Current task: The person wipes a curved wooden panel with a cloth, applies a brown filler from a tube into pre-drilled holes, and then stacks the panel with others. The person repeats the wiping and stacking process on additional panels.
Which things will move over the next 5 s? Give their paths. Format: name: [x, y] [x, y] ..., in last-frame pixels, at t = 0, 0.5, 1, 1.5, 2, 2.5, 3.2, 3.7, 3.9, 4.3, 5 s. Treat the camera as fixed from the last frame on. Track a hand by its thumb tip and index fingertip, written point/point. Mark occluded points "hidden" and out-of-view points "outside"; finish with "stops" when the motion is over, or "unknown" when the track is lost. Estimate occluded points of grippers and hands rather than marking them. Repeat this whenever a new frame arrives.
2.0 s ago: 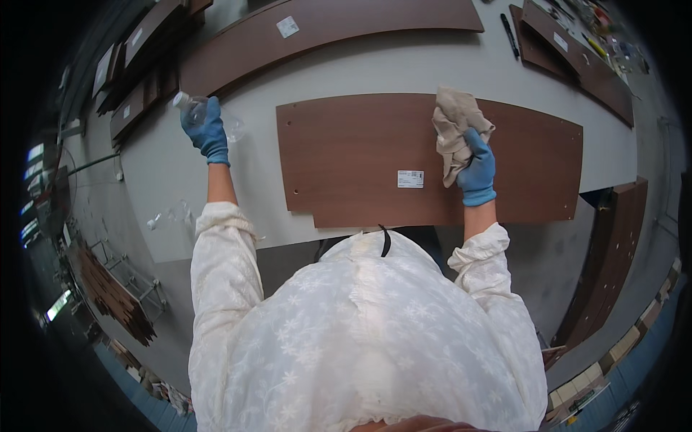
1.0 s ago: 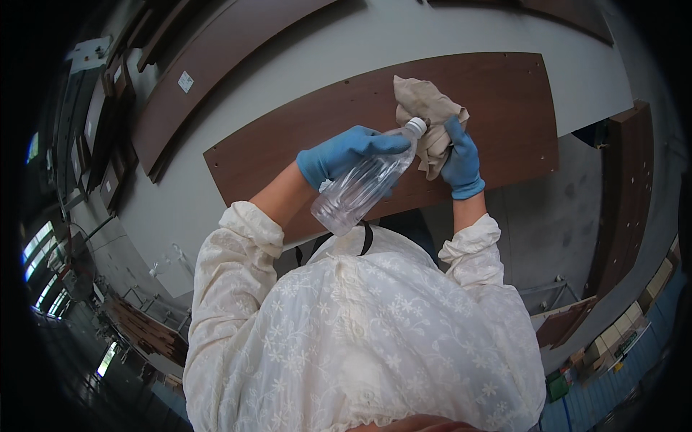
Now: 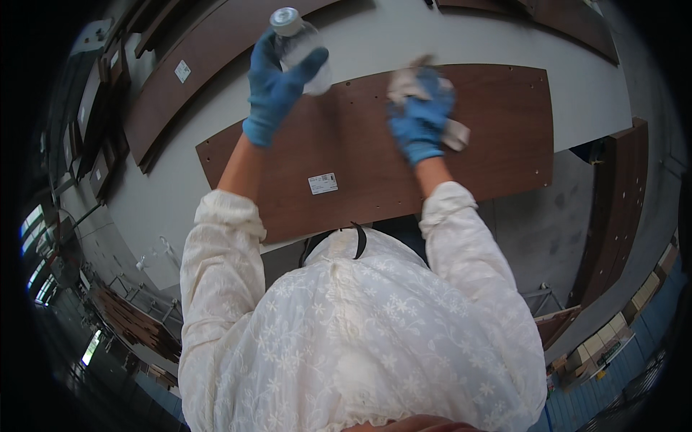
clear plastic bottle with white cap: [301, 52] [289, 22] [299, 31] [299, 18] stops
beige wiping cloth: [419, 95] [399, 97] [459, 98] [483, 94] [434, 93] [531, 74] [364, 95] [237, 207] [291, 221] [465, 164] [530, 129]
left hand: [321, 56]/[297, 24] [312, 24]/[281, 9] [312, 24]/[282, 7] [306, 106]/[283, 84] [301, 109]/[283, 86] [300, 106]/[285, 85] [253, 149]/[238, 136] [252, 247]/[235, 244] [244, 239]/[227, 234] [261, 215]/[238, 203] [339, 98]/[320, 79]
right hand: [408, 86]/[416, 76] [384, 105]/[388, 77] [450, 102]/[464, 79] [473, 103]/[488, 86] [415, 109]/[431, 81] [522, 80]/[535, 67] [354, 107]/[367, 78] [238, 221]/[222, 210] [306, 234]/[288, 219] [463, 172]/[477, 158] [523, 142]/[538, 125]

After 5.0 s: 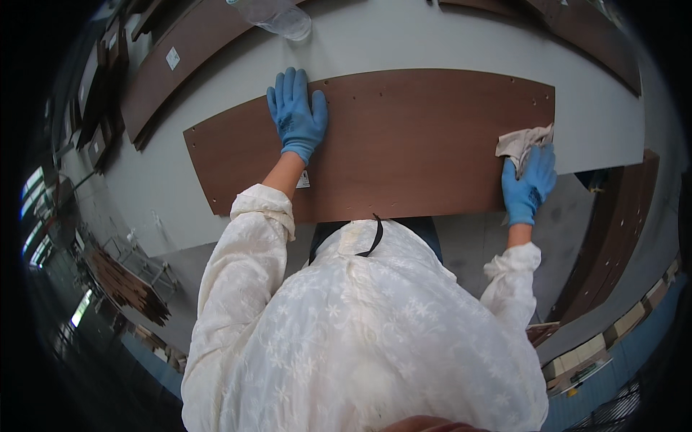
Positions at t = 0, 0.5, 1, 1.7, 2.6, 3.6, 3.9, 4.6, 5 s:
brown filler tube: hidden hidden hidden hidden hidden outside [462, 21] [396, 91] [397, 96]
right hand: [514, 159]/[534, 145] [401, 94]/[429, 62] [394, 92]/[431, 57] [390, 88]/[432, 56] outside outside [481, 19]/[465, 7] [400, 100]/[394, 91] [399, 110]/[396, 96]

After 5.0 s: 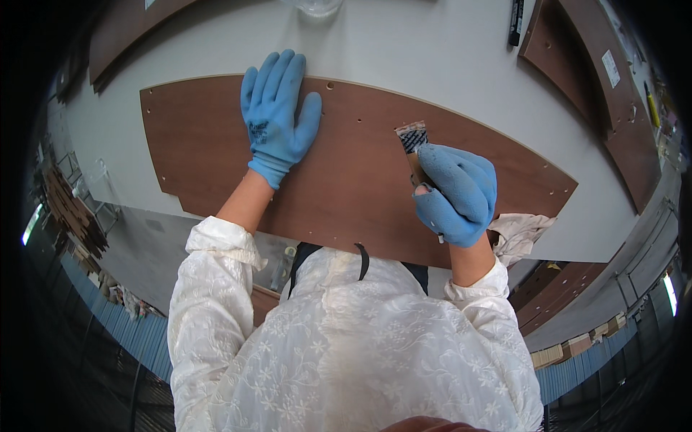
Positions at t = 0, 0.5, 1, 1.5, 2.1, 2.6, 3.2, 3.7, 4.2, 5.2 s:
brown filler tube: [419, 168] [415, 175] [435, 133] [451, 134] [446, 130] [448, 132] [449, 124] [446, 118] [455, 124] [425, 161]
right hand: [413, 184]/[420, 174] [409, 182]/[413, 183] [436, 136]/[436, 119] [452, 135]/[455, 118] [443, 128]/[446, 114] [446, 131]/[452, 116] [443, 128]/[449, 111] [441, 116]/[445, 104] [446, 125]/[452, 109] [424, 154]/[421, 148]

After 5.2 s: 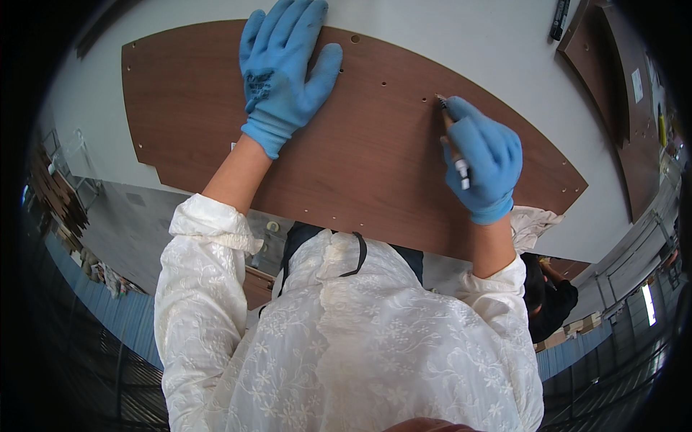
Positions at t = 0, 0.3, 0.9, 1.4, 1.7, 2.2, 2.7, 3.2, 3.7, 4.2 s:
brown filler tube: [454, 140] [471, 90] [482, 90] [474, 101] [478, 101] [475, 101] [497, 110] [479, 97] [475, 139] [460, 164]
right hand: [452, 132]/[453, 125] [466, 91]/[468, 76] [471, 85]/[483, 83] [458, 95]/[472, 81] [457, 98]/[467, 86] [453, 91]/[463, 91] [472, 95]/[488, 83] [456, 91]/[480, 79] [460, 117]/[477, 117] [447, 144]/[463, 162]

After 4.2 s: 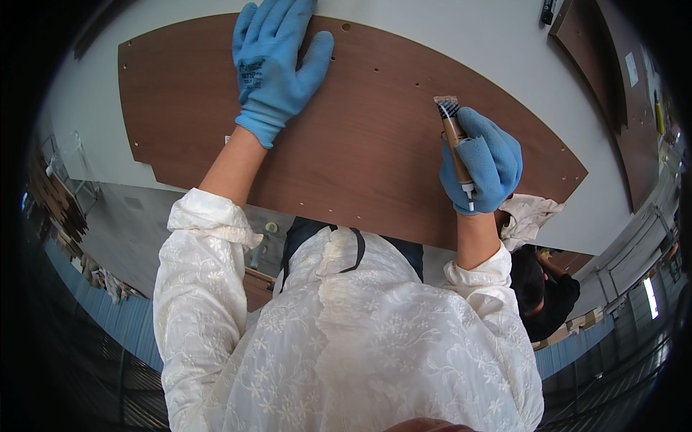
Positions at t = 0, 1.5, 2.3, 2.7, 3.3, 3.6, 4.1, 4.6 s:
brown filler tube: [456, 148] [440, 222] [488, 102] [477, 92] [470, 95] [468, 99] stops
left hand: [327, 36]/outside [368, 193]/[388, 169] [336, 76]/[339, 58] [340, 78]/[342, 58] stops
right hand: [442, 129]/[459, 145] [435, 227]/[447, 235] [479, 103]/[485, 90] [464, 89]/[471, 80] [455, 86]/[471, 81] [454, 89]/[473, 86] stops

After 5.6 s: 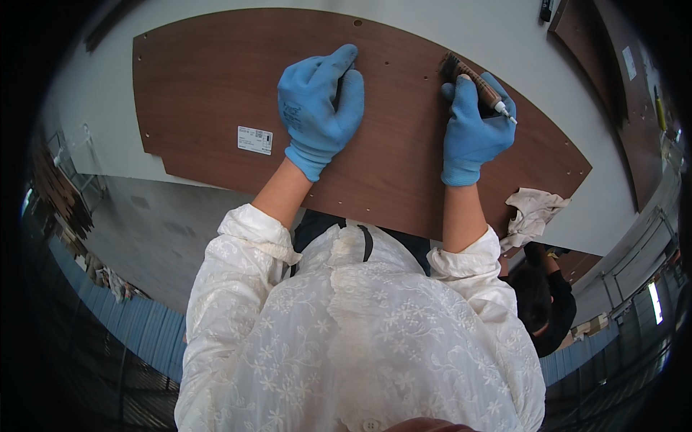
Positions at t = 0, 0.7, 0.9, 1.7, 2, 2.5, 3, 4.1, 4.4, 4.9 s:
brown filler tube: [478, 86] [465, 137] [443, 117] [525, 135] [530, 145] [493, 110] [478, 105] stops
left hand: [355, 73]/[355, 53] [450, 112]/[454, 107] [406, 60]/[417, 37] [471, 147]/[487, 118] [461, 133]/[465, 143] [319, 58]/[331, 50] stops
right hand: [464, 79]/[478, 77] [456, 138]/[466, 122] [447, 173]/[474, 152] [523, 134]/[502, 112] [538, 141]/[525, 115] [472, 102]/[486, 90] [453, 95]/[468, 91] stops

